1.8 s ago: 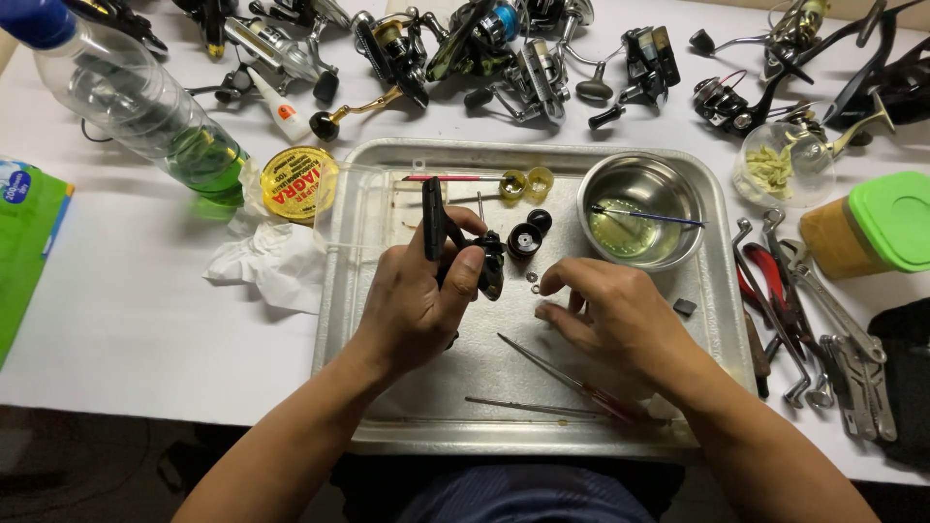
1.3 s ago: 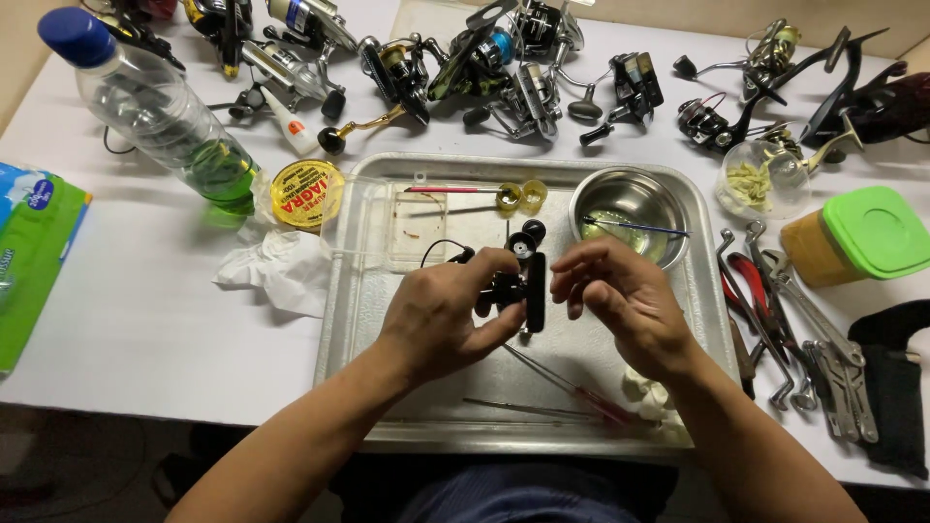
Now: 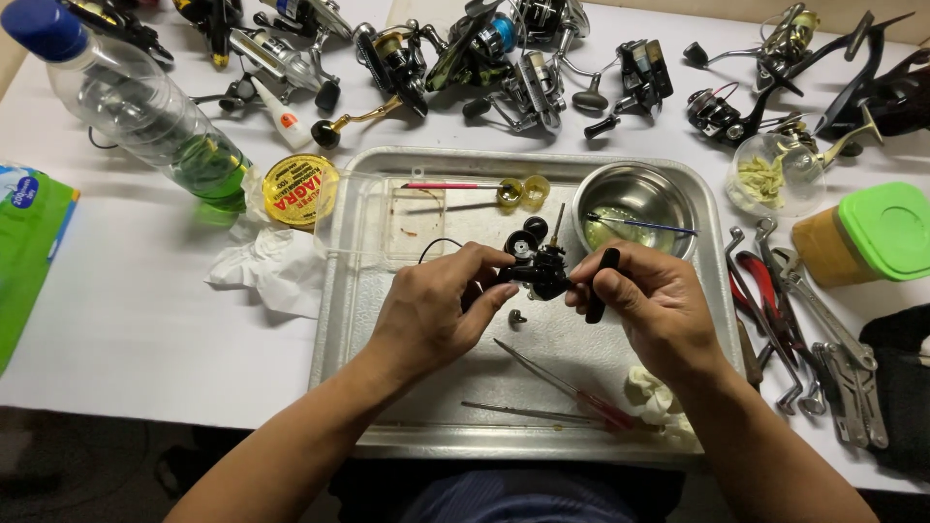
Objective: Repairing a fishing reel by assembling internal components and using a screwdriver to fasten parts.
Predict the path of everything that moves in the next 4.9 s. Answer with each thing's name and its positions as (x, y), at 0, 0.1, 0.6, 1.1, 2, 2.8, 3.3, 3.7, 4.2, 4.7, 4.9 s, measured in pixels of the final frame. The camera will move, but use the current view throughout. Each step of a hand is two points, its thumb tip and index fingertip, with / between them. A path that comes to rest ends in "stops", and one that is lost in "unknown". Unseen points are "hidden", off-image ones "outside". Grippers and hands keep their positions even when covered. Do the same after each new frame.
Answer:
black fishing reel body: (546, 272) (549, 278) (548, 290) (537, 273) (554, 260) (546, 270) (538, 276) (509, 278) (496, 285) (497, 293) (507, 294)
black reel crank handle: (481, 286) (481, 291) (483, 301) (475, 291) (385, 341) hidden hidden (385, 320) stops
black reel rotor with bail wire: (454, 267) (454, 267) (454, 267) (454, 267) (454, 267) (470, 260) (472, 232) stops
left hand: (505, 285)/(507, 265) (507, 285)/(511, 266) (516, 297)/(521, 275) (502, 288)/(506, 272) (399, 327)/(387, 315) (461, 296)/(463, 302) (504, 292)/(508, 245) (522, 311)/(502, 255) (506, 302)/(493, 263) (512, 309)/(499, 269) (520, 306)/(499, 281)
right hand: (599, 274)/(579, 280) (599, 274)/(577, 279) (602, 274)/(579, 276) (570, 307)/(564, 300) (578, 309)/(580, 298) (608, 297)/(599, 296) (607, 300)/(598, 299) (578, 295)/(575, 281) (548, 319)/(550, 310) (549, 316)/(562, 328) (543, 343)/(555, 349)

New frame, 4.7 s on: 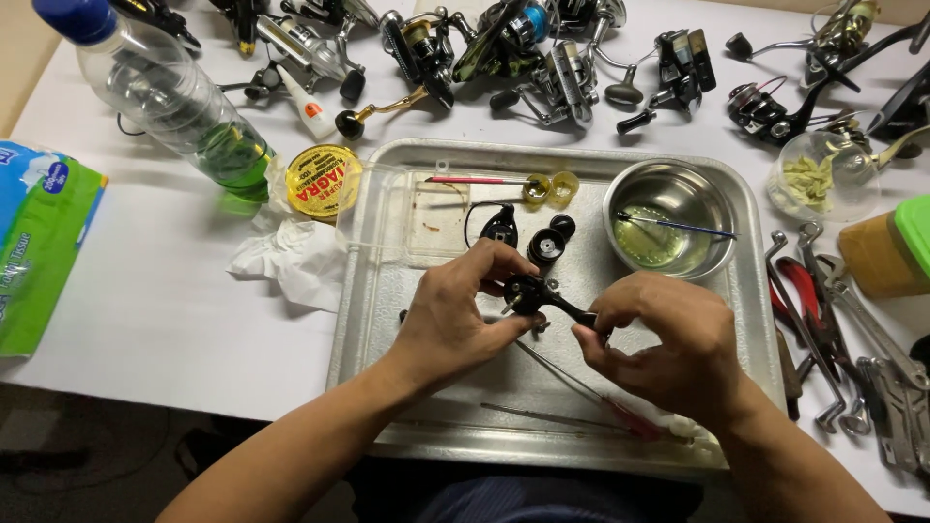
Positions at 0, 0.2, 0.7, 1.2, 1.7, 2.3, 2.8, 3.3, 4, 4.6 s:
black fishing reel body: (525, 295) (537, 297) (538, 295) (551, 297) (550, 312) (503, 274) (478, 266) (469, 272) (506, 279) (506, 278)
pink-handled screwdriver: (600, 398) (600, 398) (600, 398) (600, 398) (600, 398) (600, 398) (607, 379) (651, 318) (619, 322) (624, 311)
left hand: (540, 313)/(527, 271) (549, 309)/(528, 284) (553, 321)/(516, 293) (544, 319)/(557, 278) (532, 300)/(566, 294) (483, 255)/(512, 258) (452, 237)/(459, 260) (453, 227)/(463, 266) (487, 269)/(493, 272) (494, 274)/(489, 273)
right hand: (580, 322)/(594, 335) (575, 352)/(587, 357) (582, 377)/(581, 365) (609, 299)/(642, 255) (605, 282)/(622, 244) (616, 327)/(618, 314) (609, 396)/(603, 375) (671, 335)/(658, 310) (642, 335)/(627, 316) (635, 325)/(633, 300)

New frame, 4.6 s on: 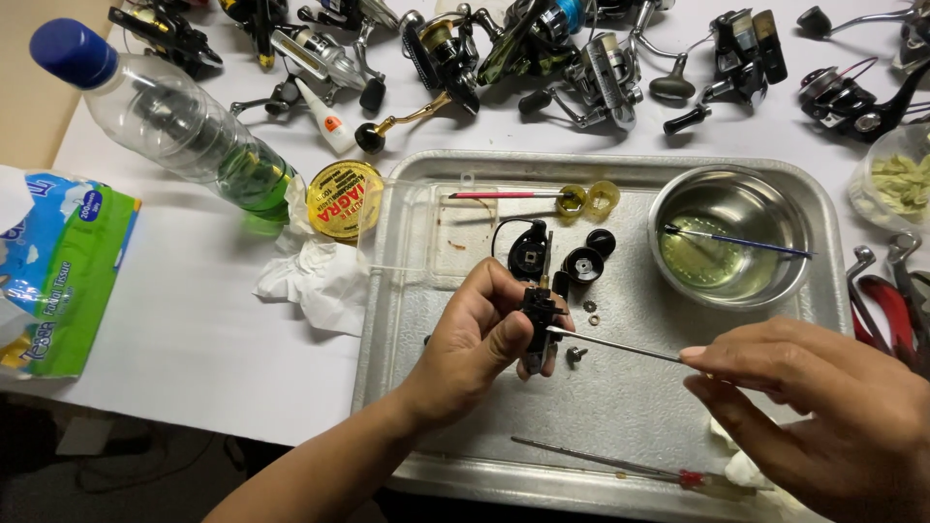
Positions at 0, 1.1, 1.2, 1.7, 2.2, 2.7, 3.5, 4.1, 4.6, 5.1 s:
black fishing reel body: (538, 323) (510, 315) (513, 315) (493, 286) (458, 281) (460, 273) (447, 269) (434, 247) (435, 237) (413, 276)
pink-handled screwdriver: (677, 360) (656, 378) (663, 374) (669, 335) (622, 402) (630, 377) (622, 407) (646, 408) stops
long thin red-handled screwdriver: (622, 463) (622, 463) (622, 463) (622, 463) (622, 463) (622, 463) (622, 463) (622, 463) (628, 457) (642, 400)
left hand: (524, 323)/(519, 312) (493, 275)/(496, 304) (496, 283)/(498, 303) (468, 301)/(473, 227) (442, 291)/(448, 256) (429, 254)/(448, 255) (441, 273)/(460, 241) (453, 266)/(441, 214) (467, 260)/(441, 209) (444, 294)/(355, 179)
right hand: (691, 382)/(689, 355) (681, 400)/(667, 379) (688, 394)/(673, 373) (690, 348)/(675, 338) (624, 416)/(630, 402) (654, 392)/(638, 383) (633, 399)/(634, 404) (647, 464)/(676, 459) (678, 474)/(694, 471) (697, 432)/(686, 433)

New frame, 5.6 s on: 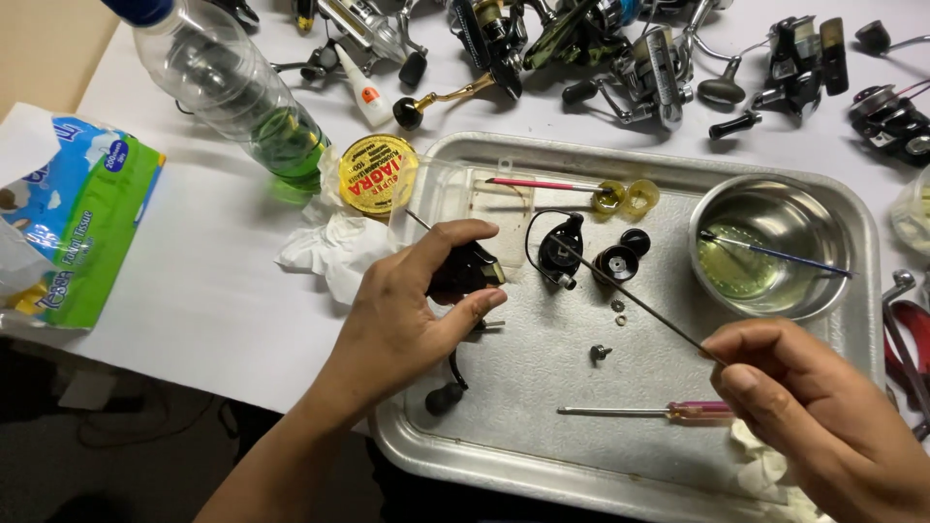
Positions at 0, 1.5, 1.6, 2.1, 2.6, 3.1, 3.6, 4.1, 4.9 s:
long thin red-handled screwdriver: (661, 320) (614, 320) stops
right hand: (736, 375)/(705, 354) (685, 351)/(667, 342) (685, 351)/(667, 342) (683, 343)/(661, 341) (687, 345)/(663, 347) (683, 350)/(659, 347) (676, 361)/(655, 346) (678, 356)/(656, 346) (659, 355)/(651, 337)

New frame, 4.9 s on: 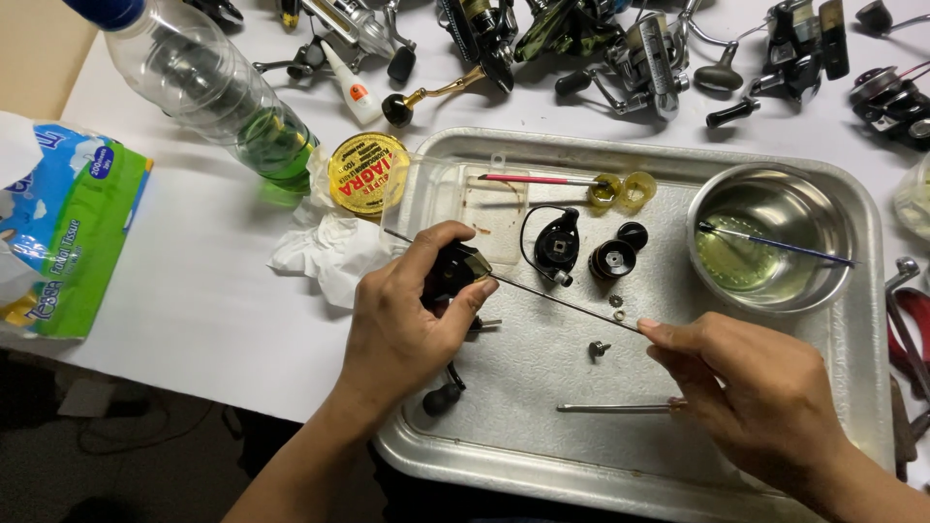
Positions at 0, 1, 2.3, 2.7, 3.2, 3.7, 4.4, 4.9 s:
long thin red-handled screwdriver: (610, 320) (616, 347) (617, 319) (621, 305) stops
left hand: (489, 286)/(471, 235) (502, 302)/(487, 245) (496, 291)/(472, 229) (494, 290)/(470, 229) (488, 281)/(460, 225) (490, 282)/(462, 227) (489, 281)/(462, 224) (483, 278)/(459, 223)
right hand: (658, 354)/(649, 337) (657, 372)/(606, 348) (678, 337)/(652, 337) (672, 327)/(674, 316) (679, 325)/(677, 303) (676, 328)/(693, 306) (662, 331)/(705, 311) (666, 328)/(687, 311)

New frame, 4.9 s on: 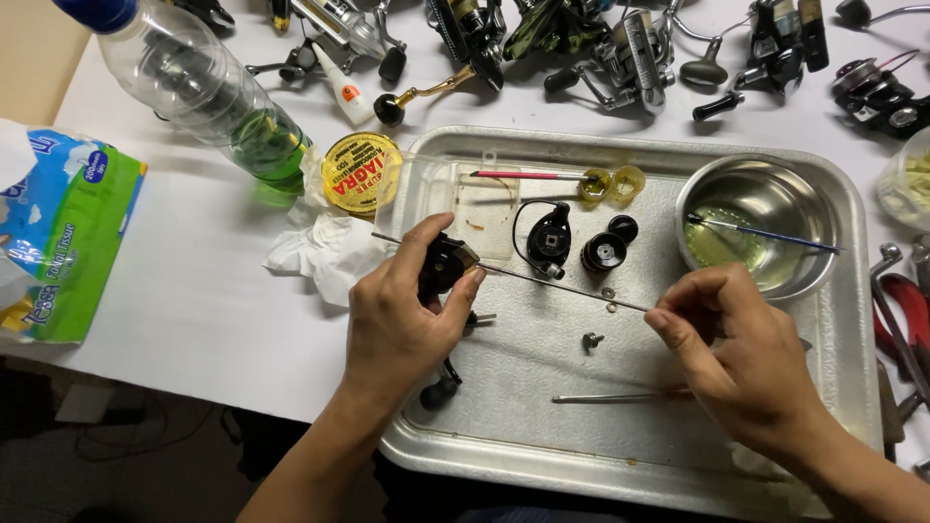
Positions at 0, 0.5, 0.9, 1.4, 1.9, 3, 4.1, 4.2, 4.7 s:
black fishing reel body: (445, 264) (443, 264) (443, 263) (442, 265) (441, 264) (470, 285) (432, 258) (443, 262) (461, 274)
long thin red-handled screwdriver: (606, 299) (605, 299) (606, 301) (603, 298) (603, 299) (615, 310) (616, 340) (624, 346) (615, 408)
left hand: (475, 273)/(451, 220) (475, 273)/(448, 219) (472, 273)/(448, 220) (472, 272)/(446, 220) (472, 272)/(444, 218) (448, 306)/(483, 250) (468, 279)/(451, 203) (481, 286)/(465, 216) (498, 321)/(495, 235)
right hand: (656, 319)/(677, 302) (647, 327)/(675, 301) (658, 321)/(673, 307) (648, 326)/(674, 305) (654, 319)/(669, 302) (648, 326)/(668, 312) (676, 355)/(662, 341) (681, 361)/(659, 340) (665, 414)/(668, 408)

